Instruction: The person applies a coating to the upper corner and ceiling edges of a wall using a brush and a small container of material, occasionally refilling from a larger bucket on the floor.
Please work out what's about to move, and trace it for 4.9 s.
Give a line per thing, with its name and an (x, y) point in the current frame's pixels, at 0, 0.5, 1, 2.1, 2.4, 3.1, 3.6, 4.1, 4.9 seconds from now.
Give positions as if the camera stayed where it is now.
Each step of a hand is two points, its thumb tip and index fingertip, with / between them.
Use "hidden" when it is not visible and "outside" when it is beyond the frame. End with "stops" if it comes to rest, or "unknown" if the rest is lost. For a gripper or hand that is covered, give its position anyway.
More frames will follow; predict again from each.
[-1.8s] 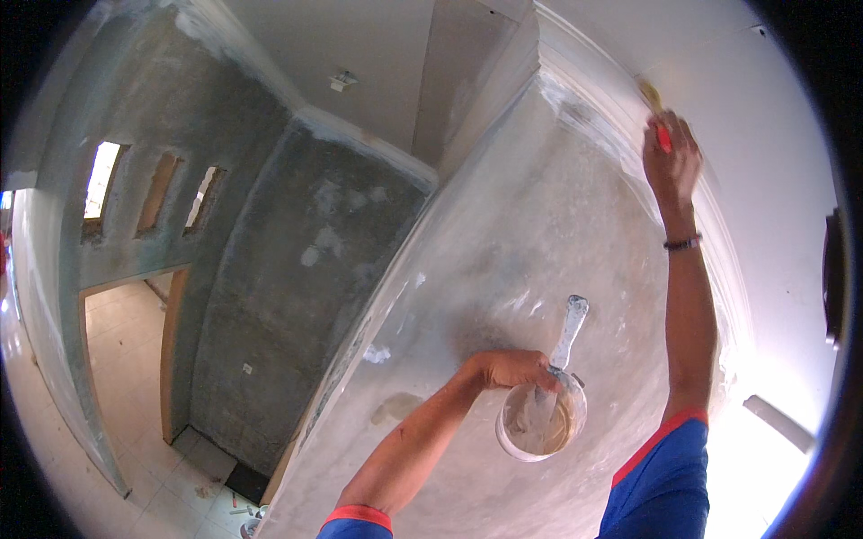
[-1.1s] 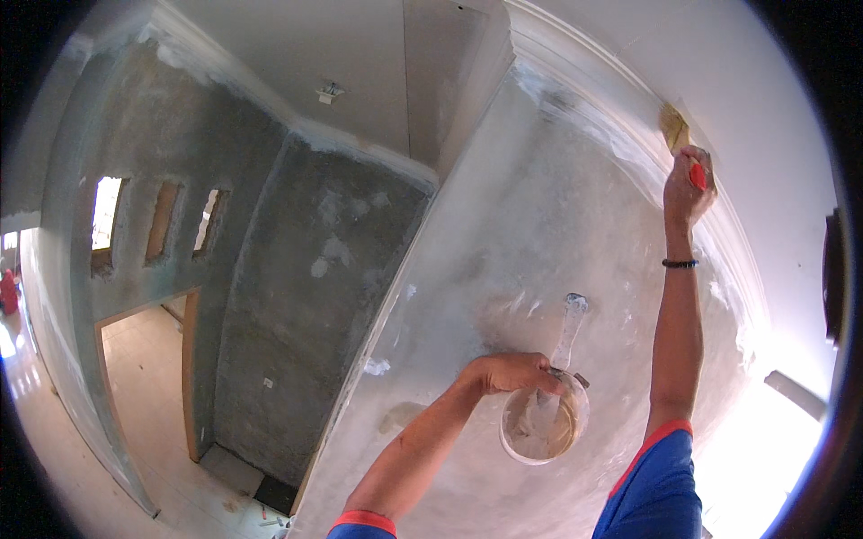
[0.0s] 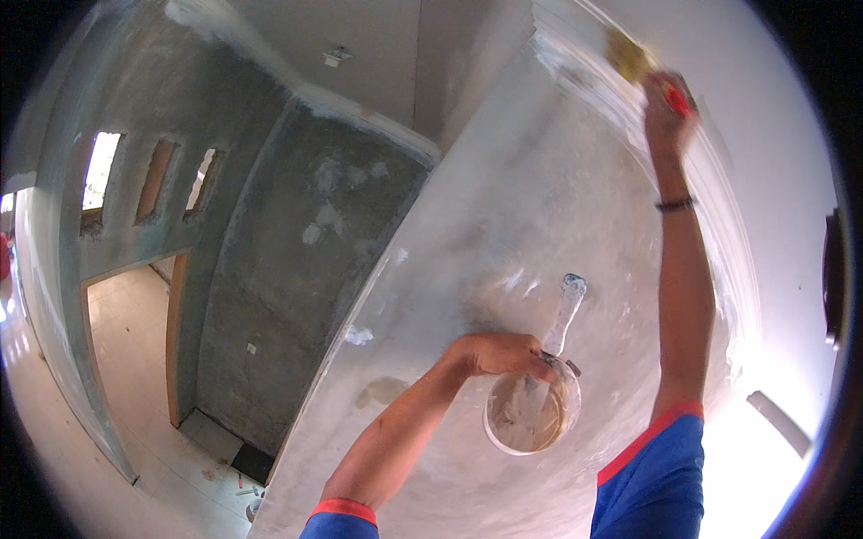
paintbrush with red-tipped handle: (647, 73) (595, 32) (606, 4) (601, 23) (604, 58) (649, 96) (627, 67) (575, 53) (619, 102)
right hand: (645, 75)/(645, 72) (598, 44)/(601, 35) (593, 7)/(592, 8) (602, 34)/(597, 26) (615, 69)/(610, 61) (648, 88)/(649, 88) (634, 68)/(633, 74) (582, 72)/(581, 64) (623, 111)/(626, 107)

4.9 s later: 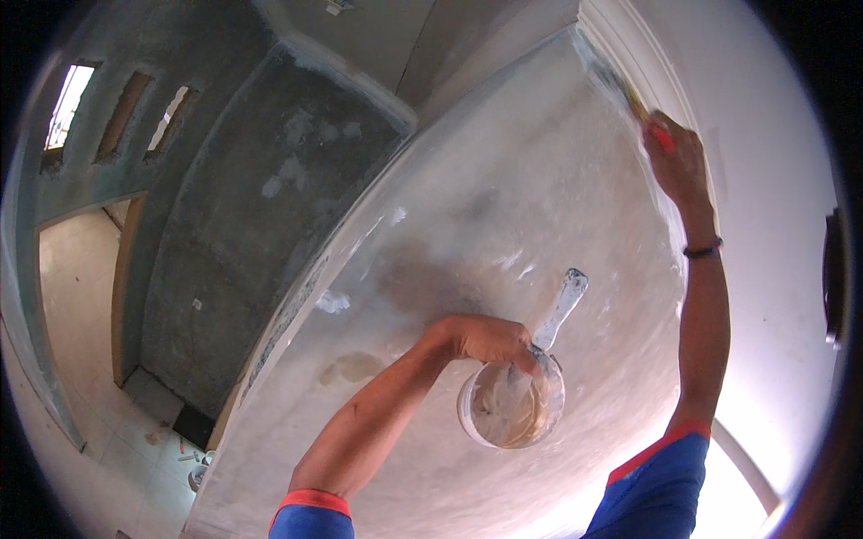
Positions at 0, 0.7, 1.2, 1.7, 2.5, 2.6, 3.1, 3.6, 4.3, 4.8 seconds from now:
paintbrush with red-tipped handle: (639, 110) (682, 103) (667, 139) (642, 23) (672, 51) (644, 22) outside outside hidden hidden
right hand: (641, 120)/(643, 117) (680, 81)/(673, 88) (665, 122)/(666, 124) (657, 32)/(648, 26) (660, 45)/(661, 36) (628, 25)/(630, 14) outside outside outside outside

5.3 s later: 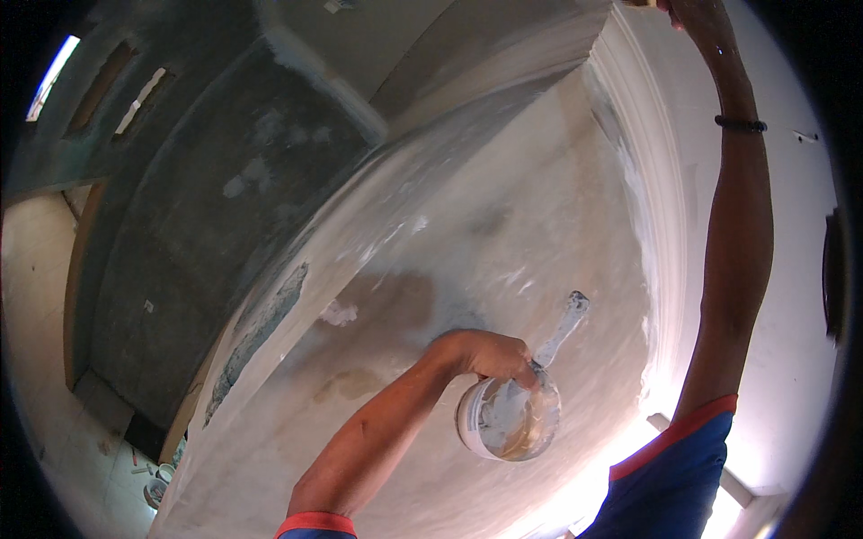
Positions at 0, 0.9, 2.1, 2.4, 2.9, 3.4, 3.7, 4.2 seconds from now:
paintbrush with red-tipped handle: (647, 4) (581, 19) (562, 25) (583, 39) (529, 12) (540, 16) (565, 33) (560, 20)
plaster-covered putty knife: (545, 353) (541, 352) (547, 353) (544, 352) (552, 353) (562, 356) stops
right hand: outside outside outside/(560, 5) outside (532, 19)/(540, 26) outside/(537, 2) stops

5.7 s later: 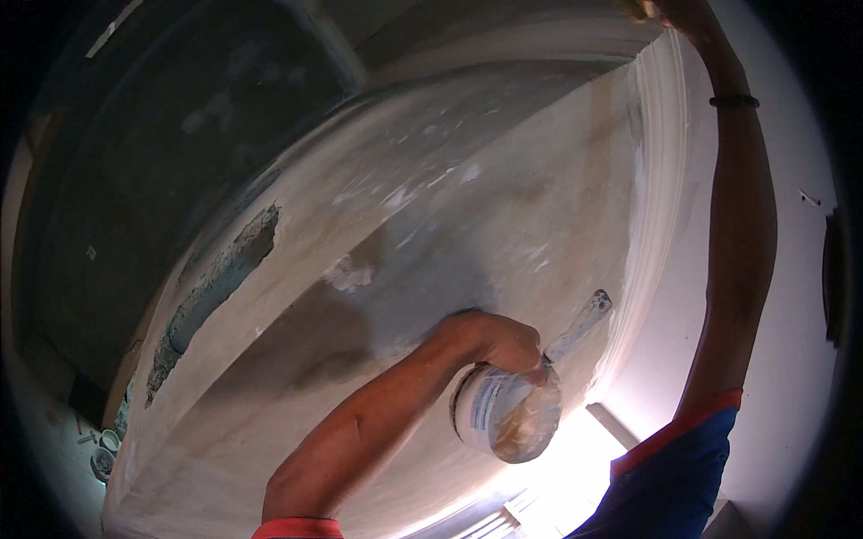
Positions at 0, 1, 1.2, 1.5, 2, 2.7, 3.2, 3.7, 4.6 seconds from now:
paintbrush with red-tipped handle: (642, 11) (637, 44) (675, 27) (628, 41) (625, 34) (740, 91) (706, 132) (668, 171) (653, 212)
small white plastic tub: (507, 412) (497, 409) (509, 412) (507, 411) (497, 411) (499, 410) (489, 403) (462, 405) (493, 401)
plaster-covered putty knife: (557, 349) (542, 345) (557, 352) (554, 348) (540, 346) (543, 349) (529, 341) (499, 338) (518, 329)
left hand: (536, 382)/(520, 372) (530, 383)/(509, 374) (542, 389)/(522, 379) (540, 388)/(519, 379) (531, 386)/(507, 379) (535, 388)/(506, 383) (518, 380)/(492, 376) (490, 380)/(475, 366) (518, 378)/(509, 375)
right hand: outside (639, 5)/(638, 14) outside/(680, 4) (633, 26)/(638, 31) (639, 12)/(639, 21) (746, 69)/(738, 69) (712, 138)/(712, 134) (671, 175)/(670, 172) (658, 217)/(657, 212)

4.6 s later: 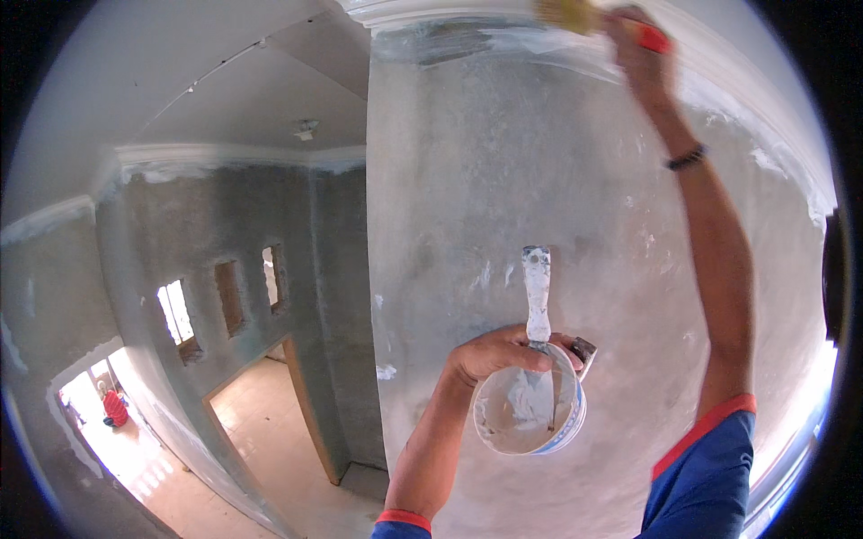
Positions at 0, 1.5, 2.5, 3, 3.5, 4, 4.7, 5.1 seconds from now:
paintbrush with red-tipped handle: (600, 22) outside outside outside (297, 61) outside (274, 51) (311, 57)
small white plastic tub: (530, 402) (561, 392) (565, 391) (573, 390) (575, 389) (581, 386) stops
plaster-covered putty knife: (538, 323) (564, 316) (565, 309) (571, 310) (577, 310) (580, 308) (582, 306) (588, 309)
left hand: (546, 373)/(572, 363) (573, 358)/(579, 352) (571, 357)/(573, 361) (581, 356)/(588, 361) (580, 357)/(585, 362) (585, 355)/(593, 359) stops
right hand: (607, 18)/(604, 13) outside (418, 5)/outside outside (304, 65)/(290, 61) (264, 11)/(254, 15) (264, 61)/(272, 61) (281, 47)/(291, 52)

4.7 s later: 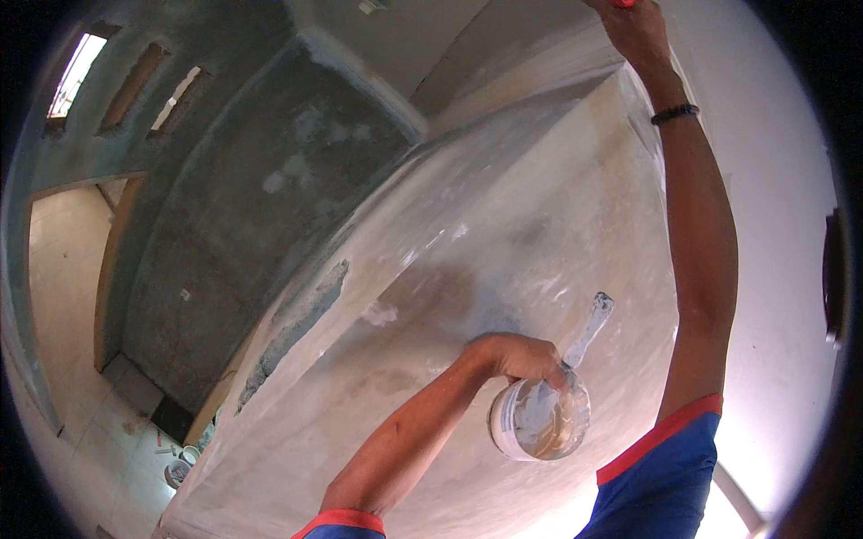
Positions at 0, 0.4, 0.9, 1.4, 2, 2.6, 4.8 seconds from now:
paintbrush with red-tipped handle: (622, 3) (596, 21) (622, 14) (687, 178) (690, 325) (604, 357) hidden
small white plastic tub: (539, 416) (542, 420) (543, 422) (540, 422) (527, 414) (503, 407) hidden
plaster-covered putty knife: (573, 353) (581, 358) (584, 357) (583, 358) (560, 346) (529, 342) hidden
left hand: (568, 392)/(554, 396) (571, 394)/(557, 396) (571, 394)/(558, 395) (571, 397)/(556, 397) (551, 390)/(542, 387) (538, 375)/(524, 365) unknown
right hand: outside outside/(600, 4) outside outside (671, 334)/(670, 331) (597, 386)/(587, 369) unknown

